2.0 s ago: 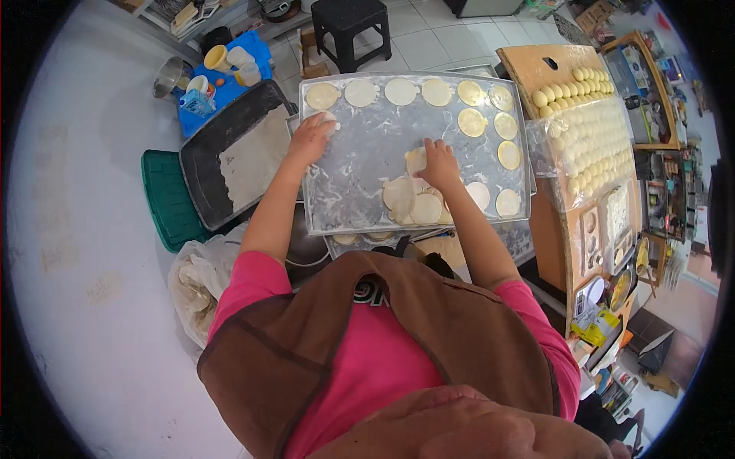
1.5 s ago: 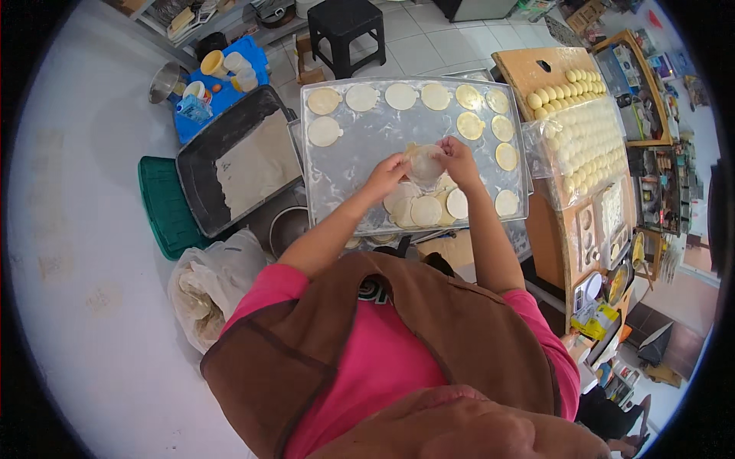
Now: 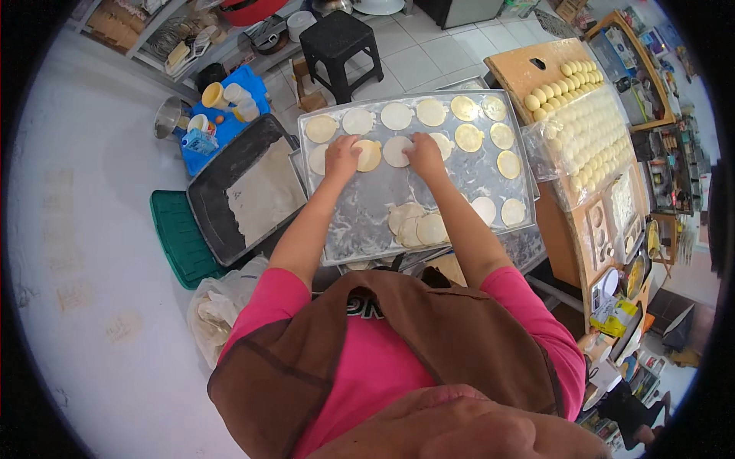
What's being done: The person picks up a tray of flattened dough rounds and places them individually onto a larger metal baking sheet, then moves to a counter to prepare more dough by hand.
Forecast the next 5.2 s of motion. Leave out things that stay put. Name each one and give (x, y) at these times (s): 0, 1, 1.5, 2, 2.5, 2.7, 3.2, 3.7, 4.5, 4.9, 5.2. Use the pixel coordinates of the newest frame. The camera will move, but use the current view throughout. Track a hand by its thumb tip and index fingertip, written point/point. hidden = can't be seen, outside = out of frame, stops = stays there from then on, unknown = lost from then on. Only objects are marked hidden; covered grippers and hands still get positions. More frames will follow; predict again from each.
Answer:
white round disc: hidden hidden hidden hidden (463, 217) (472, 216) (481, 176) (481, 168) stops
left hand: (364, 146)/(360, 132) (344, 172)/(338, 152) (366, 177)/(364, 155) (382, 184)/(378, 161) (407, 236)/(411, 209) (404, 229)/(407, 209) (394, 226)/(392, 215) (395, 227)/(394, 214) (448, 231)/(465, 198) (433, 221)/(442, 195) (428, 217)/(432, 195)
right hand: (408, 150)/(414, 136) (375, 183)/(368, 161) (401, 169)/(405, 147) (428, 168)/(435, 149) (460, 226)/(465, 199) (471, 213)/(471, 203) (484, 188)/(479, 172) (478, 180)/(478, 167) (476, 211)/(484, 204) (466, 226)/(476, 207) (462, 227)/(472, 206)

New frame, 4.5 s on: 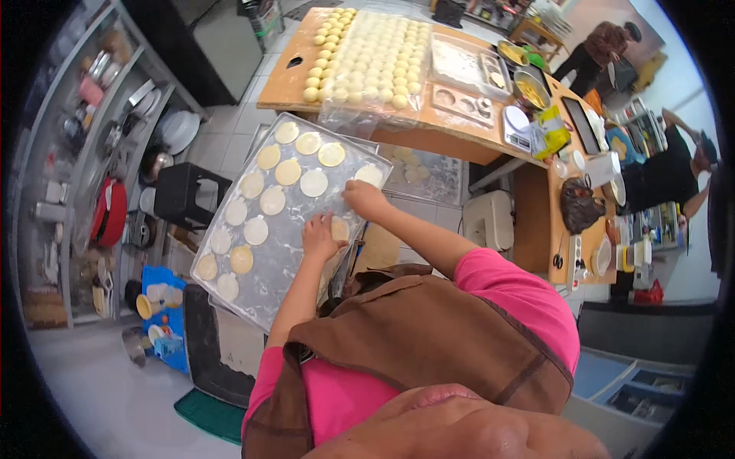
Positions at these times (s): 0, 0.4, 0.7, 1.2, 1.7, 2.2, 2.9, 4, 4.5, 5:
pale yellow round disc: hidden hidden hidden hidden hidden hidden (323, 205) (299, 211) stops
yellow round disc: hidden hidden hidden hidden hidden hidden (285, 243) (265, 266) (267, 266) (263, 280)
left hand: (345, 241)/(329, 210) (329, 247)/(315, 225) (323, 248)/(310, 233) (324, 249)/(311, 236) (323, 249)/(312, 237) (314, 243)/(303, 236) (277, 240)/(272, 236) (261, 266)/(256, 261) (262, 265)/(258, 259) (258, 280)/(254, 274)
right hand: (347, 207)/(347, 197) (353, 223)/(344, 205) (351, 227)/(341, 207) (367, 193)/(355, 181) (352, 187)/(341, 177) (323, 203)/(314, 190) (323, 191)/(318, 192) (309, 237)/(301, 221) (314, 238)/(303, 221) (315, 234)/(304, 219)

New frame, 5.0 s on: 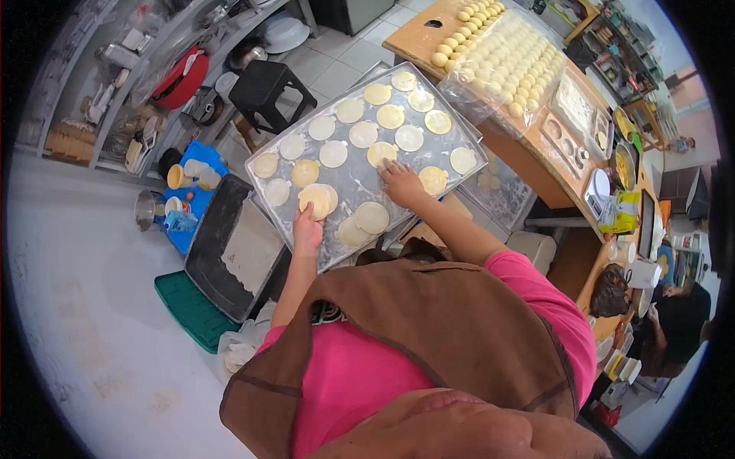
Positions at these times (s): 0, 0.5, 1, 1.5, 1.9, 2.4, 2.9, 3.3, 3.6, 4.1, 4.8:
yellow round disc: (315, 202) (320, 199) (306, 203) (309, 206) (310, 202) (298, 217) (294, 218) stops
left hand: (310, 199)/(308, 192) (313, 196)/(312, 190) (307, 196)/(304, 190) (307, 199)/(306, 194) (304, 194)/(306, 189) (296, 211)/(295, 201) (309, 223)/(304, 206) (329, 212)/(333, 198) (331, 206)/(332, 191) (352, 206)/(351, 189) (371, 232)/(367, 199)
right hand: (386, 184)/(383, 166) (381, 186)/(378, 171) (369, 179)/(371, 174) (349, 186)/(344, 174) (331, 197)/(331, 189) (328, 185)/(316, 179) (338, 206)/(326, 200) (364, 189)/(349, 184) (366, 188)/(349, 180) (386, 180)/(377, 165) (390, 206)/(385, 195)

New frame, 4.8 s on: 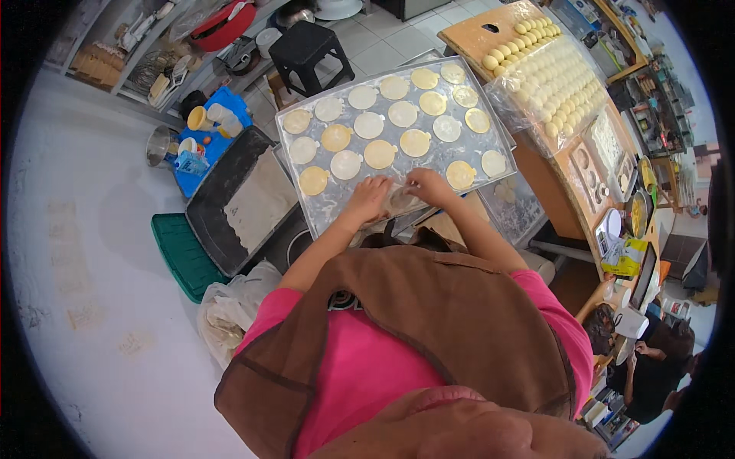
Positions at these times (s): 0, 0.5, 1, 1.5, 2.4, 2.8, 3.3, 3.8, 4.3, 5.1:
cream round disc: (403, 196) (430, 178) (428, 185) stops
cream round disc: hidden hidden hidden hidden (366, 163) (389, 196) stops
cream round disc: hidden hidden hidden hidden (358, 190) (352, 205) (358, 210) stops
white round disc: hidden hidden hidden hidden hidden hidden hidden hidden (339, 191) (325, 214)
small stack of round discs: (374, 208) (375, 193) (351, 187) (360, 187) (344, 200) (338, 213) (335, 220) (320, 205) (338, 190) (279, 202)
left hand: (386, 212)/(390, 178) (374, 193)/(369, 173) (350, 183)/(343, 168) (369, 178)/(357, 164) (345, 183)/(347, 172) (348, 207)/(335, 195) (346, 214)/(338, 199) (319, 186)/(316, 183) (336, 176)/(342, 171) (266, 189)/(271, 185)
right hand: (411, 190)/(409, 178) (439, 176)/(441, 163) (452, 177)/(452, 164) (374, 183)/(372, 173) (384, 164)/(386, 162) (394, 181)/(393, 173) (386, 207)/(376, 190) (352, 211)/(343, 193) (345, 193)/(344, 186) (332, 203)/(325, 195)

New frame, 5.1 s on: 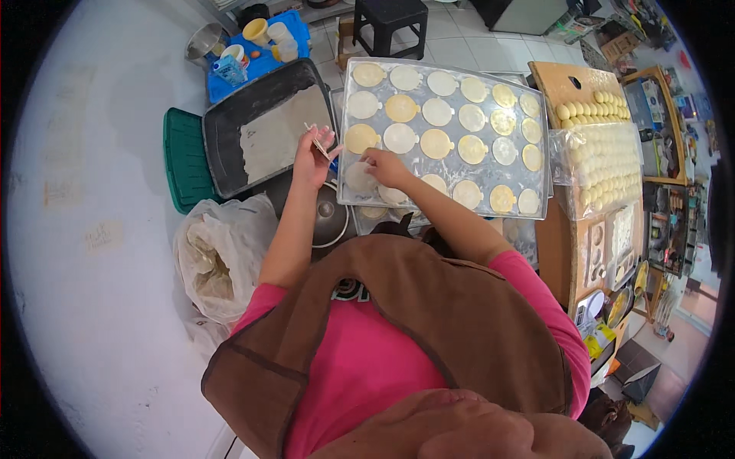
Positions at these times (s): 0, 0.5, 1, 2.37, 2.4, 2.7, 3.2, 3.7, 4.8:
white round disc: hidden hidden hidden hidden hidden (486, 183) (525, 167) (517, 176) (518, 178)
small stack of round discs: (319, 145) (358, 175) (363, 183) (458, 165) (461, 165) (475, 179) (438, 163) (413, 159) (412, 164)
left hand: (313, 126)/(317, 124) (362, 184)/(360, 151) (363, 194)/(369, 165) (465, 190)/(465, 154) (473, 189)/(466, 154) (475, 196)/(483, 160) (442, 142)/(441, 149) (411, 140)/(416, 142) (418, 140)/(422, 136)
right hand: (368, 169)/(365, 158) (399, 196)/(394, 173) (445, 185)/(452, 167) (486, 193)/(491, 181) (482, 189)/(488, 177) (484, 178)/(477, 171) (519, 171)/(526, 163) (514, 167)/(512, 159) (496, 174)/(497, 158)

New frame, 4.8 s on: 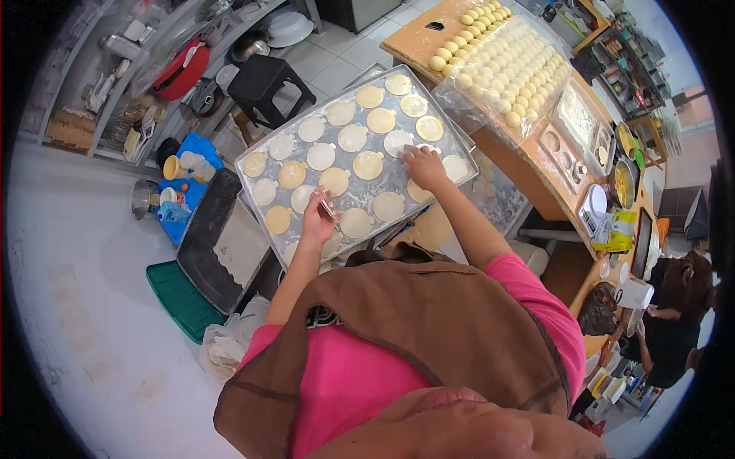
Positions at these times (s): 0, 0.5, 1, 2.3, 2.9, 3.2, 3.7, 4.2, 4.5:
small stack of round discs: (328, 212) (318, 217) (326, 211) (322, 215) (370, 214) (405, 198) (509, 180) (572, 187) (595, 167)
left hand: (320, 191)/(322, 185) (309, 199)/(313, 194) (315, 192)/(319, 189) (311, 196)/(314, 196) (353, 200)/(349, 200) (401, 194)/(386, 189) (381, 198)/(359, 192) (406, 177)/(387, 166) (419, 175)/(399, 167)
right hand: (410, 166)/(403, 152) (424, 146)/(423, 134) (424, 164)/(422, 150) (406, 180)/(400, 165) (378, 223)/(376, 209) (422, 198)/(421, 193) (513, 187)/(513, 187) (573, 193)/(573, 195) (594, 171)/(598, 171)

